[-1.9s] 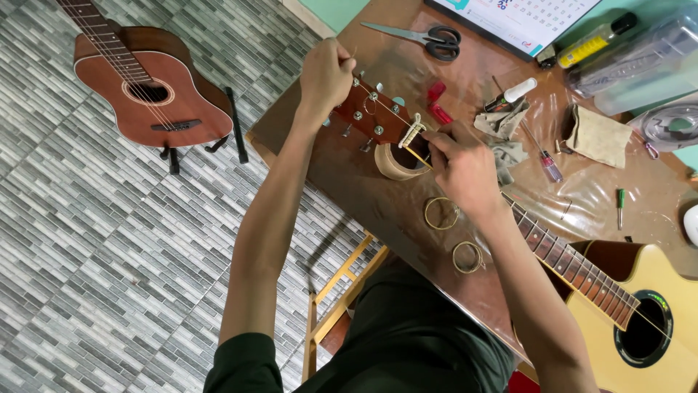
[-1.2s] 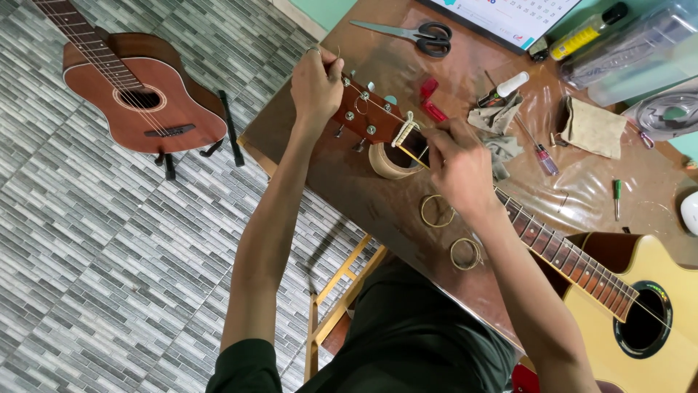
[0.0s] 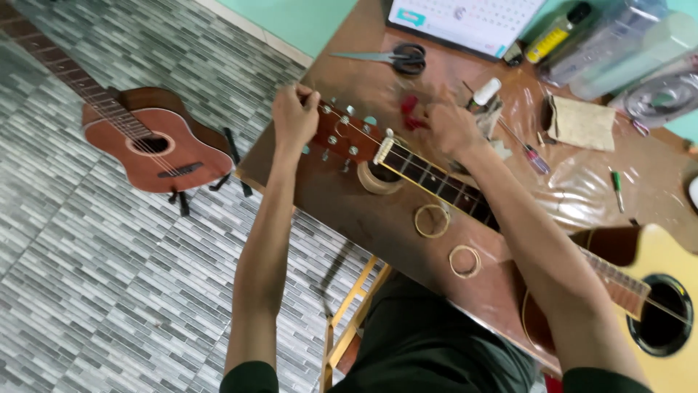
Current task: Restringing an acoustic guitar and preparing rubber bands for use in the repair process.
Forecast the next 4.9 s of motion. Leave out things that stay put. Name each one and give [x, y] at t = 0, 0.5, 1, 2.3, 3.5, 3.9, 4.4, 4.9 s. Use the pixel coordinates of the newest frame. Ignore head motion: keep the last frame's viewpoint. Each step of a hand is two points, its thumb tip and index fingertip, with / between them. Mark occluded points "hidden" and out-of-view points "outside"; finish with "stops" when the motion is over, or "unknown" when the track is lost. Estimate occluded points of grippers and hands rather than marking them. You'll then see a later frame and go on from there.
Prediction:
red string winder: [412, 114] [360, 82] [331, 90] [328, 91] [348, 102] [331, 85] [320, 96] [323, 93]
left hand: [318, 95]/[312, 97] [316, 90]/[316, 95] [317, 89]/[315, 93] [313, 98]/[317, 90] [320, 99]/[323, 82] [330, 99]/[331, 89] [332, 99]/[334, 97] [322, 114]/[319, 112]
right hand: [419, 135]/[427, 124] [373, 94]/[355, 87] [333, 87]/[325, 83] [324, 72]/[326, 76] [340, 85]/[339, 90] [324, 68]/[327, 73] [312, 72]/[318, 77] [318, 71]/[319, 75]

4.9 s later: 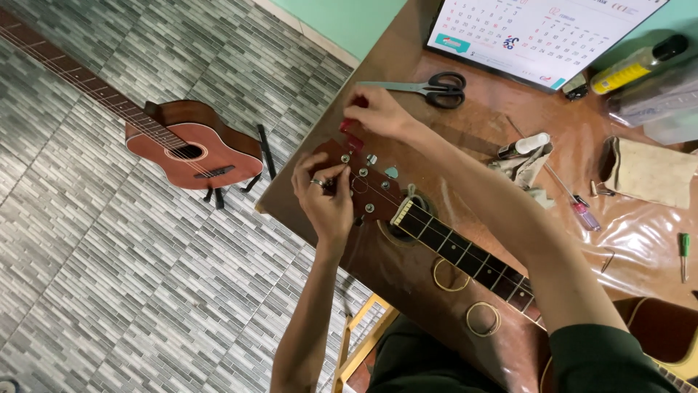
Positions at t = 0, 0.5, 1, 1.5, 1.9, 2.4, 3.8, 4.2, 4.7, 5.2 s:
red string winder: [351, 129] [349, 130] [362, 136] [356, 133] [356, 129] [358, 130] [345, 105] [346, 141] [366, 123] [341, 122]
left hand: [345, 168]/[342, 167] [334, 168]/[331, 170] [331, 164]/[328, 165] [332, 162]/[330, 164] [331, 162]/[330, 165] [330, 164]/[328, 166] [339, 166]/[330, 162] [341, 157]/[334, 158] [342, 160]/[331, 154] [356, 168]/[336, 155]
right hand: [346, 113]/[347, 116] [341, 116]/[345, 117] [353, 123]/[363, 125] [353, 124]/[363, 120] [349, 121]/[357, 118] [354, 125]/[361, 119] [328, 126]/[335, 136] [362, 140]/[366, 131] [348, 119]/[359, 129] [325, 118]/[329, 114]

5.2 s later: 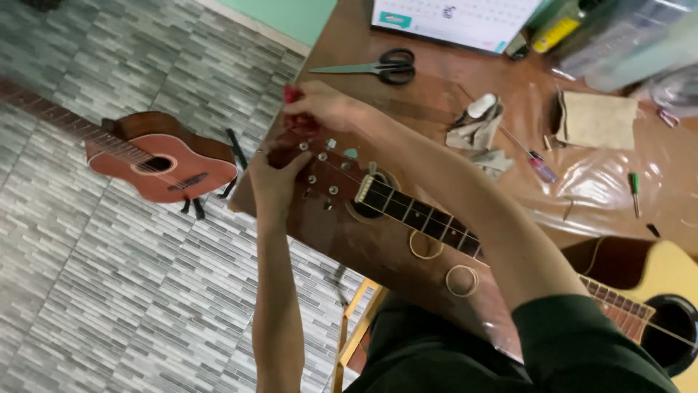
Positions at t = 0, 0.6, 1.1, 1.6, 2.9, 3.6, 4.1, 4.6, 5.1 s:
red string winder: [294, 109] [326, 105] [318, 105] [337, 108] hidden [373, 120] [392, 128] stops
left hand: [312, 152]/[292, 143] [313, 147]/[294, 142] [309, 149]/[286, 139] [311, 150]/[290, 144] [309, 155]/[287, 152] [301, 142]/[294, 140] [400, 209]/[398, 210] [455, 251]/[447, 251] [453, 257]/[452, 255]
right hand: [277, 108]/[282, 103] [311, 93]/[318, 100] [301, 98]/[312, 99] [319, 117]/[327, 116] [286, 117]/[284, 117] [379, 135]/[387, 119] [527, 265]/[538, 245] [505, 319]/[520, 304] [502, 289]/[508, 278]

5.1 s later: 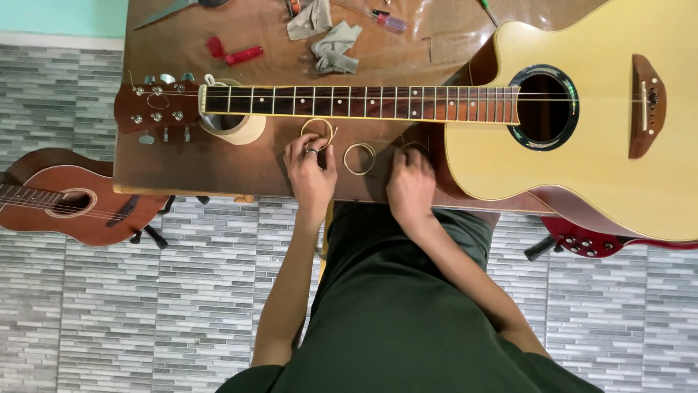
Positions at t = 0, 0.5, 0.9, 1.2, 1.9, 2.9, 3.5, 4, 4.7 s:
coiled brass guitar string: [316, 133] [316, 133] [316, 133] [316, 133] [316, 133] [310, 136] [380, 217] [381, 220] [347, 146]
coiled brass guitar string: [359, 159] [354, 161] [377, 132] [377, 132] [377, 132] hidden [353, 247] [354, 251] [341, 172]
coiled brass guitar string: [413, 154] [413, 190] [425, 222] [424, 236] [391, 252] [387, 165] [415, 190] [417, 195] [413, 189]
left hand: [330, 145]/[325, 142] [364, 171]/[360, 171] [391, 186]/[389, 171] [422, 221]/[433, 200] [384, 257]/[395, 248] [328, 144]/[320, 150] [352, 216]/[363, 236] [354, 222]/[365, 240] [333, 142]/[342, 153]
right hand: [399, 164]/[400, 152] [417, 210]/[411, 195] [427, 203]/[420, 201] [432, 224]/[428, 203] [394, 257]/[391, 258] [401, 151]/[396, 153] [433, 173]/[432, 175] [441, 179]/[441, 181] [439, 180]/[441, 177]

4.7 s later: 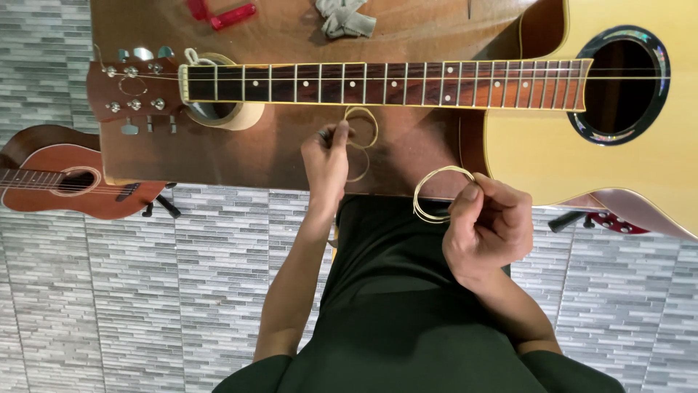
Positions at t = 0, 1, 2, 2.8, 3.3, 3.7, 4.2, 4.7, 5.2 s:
coiled brass guitar string: [353, 164] [427, 277] [428, 283] [429, 303] [425, 301] [422, 302] [421, 303] [420, 303] [384, 237]
coiled brass guitar string: [443, 194] [446, 230] [453, 241] [448, 249] [440, 248] [436, 251] [434, 254] [433, 254] [408, 154]
left hand: [344, 124]/[354, 136] [412, 263]/[411, 237] [420, 274]/[418, 247] [420, 278]/[421, 264] [418, 279]/[418, 267] [416, 277]/[415, 269] [415, 279]/[417, 269] [414, 279]/[419, 268] [371, 221]/[372, 215]
right hand: [476, 186]/[479, 179] [481, 211]/[482, 216] [486, 220]/[486, 219] [473, 219]/[472, 221] [459, 214]/[456, 216] [451, 215]/[449, 219] [449, 217]/[446, 220] [445, 216]/[443, 220] [421, 144]/[428, 141]

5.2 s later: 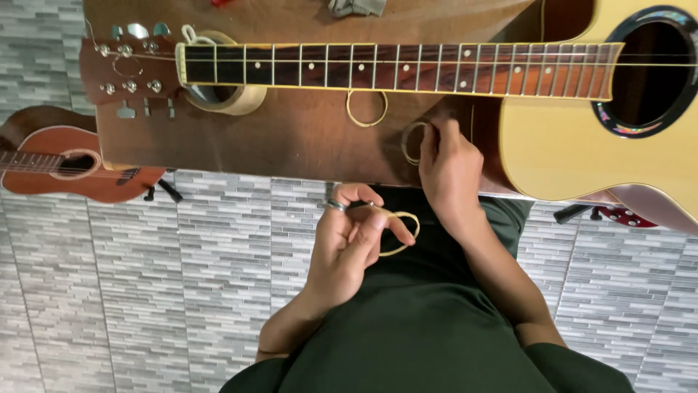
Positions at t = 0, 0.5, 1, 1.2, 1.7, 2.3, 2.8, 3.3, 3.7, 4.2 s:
coiled brass guitar string: [394, 233] [411, 210] [400, 196] [402, 206] [394, 202] [396, 204] [392, 193] [398, 207] [386, 205] [394, 200]
coiled brass guitar string: [418, 143] [406, 127] stops
left hand: [380, 215]/[380, 208] [399, 214]/[401, 207] [403, 201]/[404, 175] [387, 190]/[396, 192] [402, 186]/[390, 165] [381, 196]/[401, 188] [394, 192]/[401, 164] [396, 196]/[393, 210] [398, 200]/[393, 193] [380, 190]/[385, 178]
right hand: [431, 133]/[439, 130] [428, 195]/[415, 198] [433, 181]/[421, 191] [427, 189]/[423, 198] [413, 197]/[410, 185] [421, 191]/[416, 185] [418, 190]/[413, 185] [411, 204]/[407, 202] [410, 214]/[405, 204] [410, 197]/[409, 190]

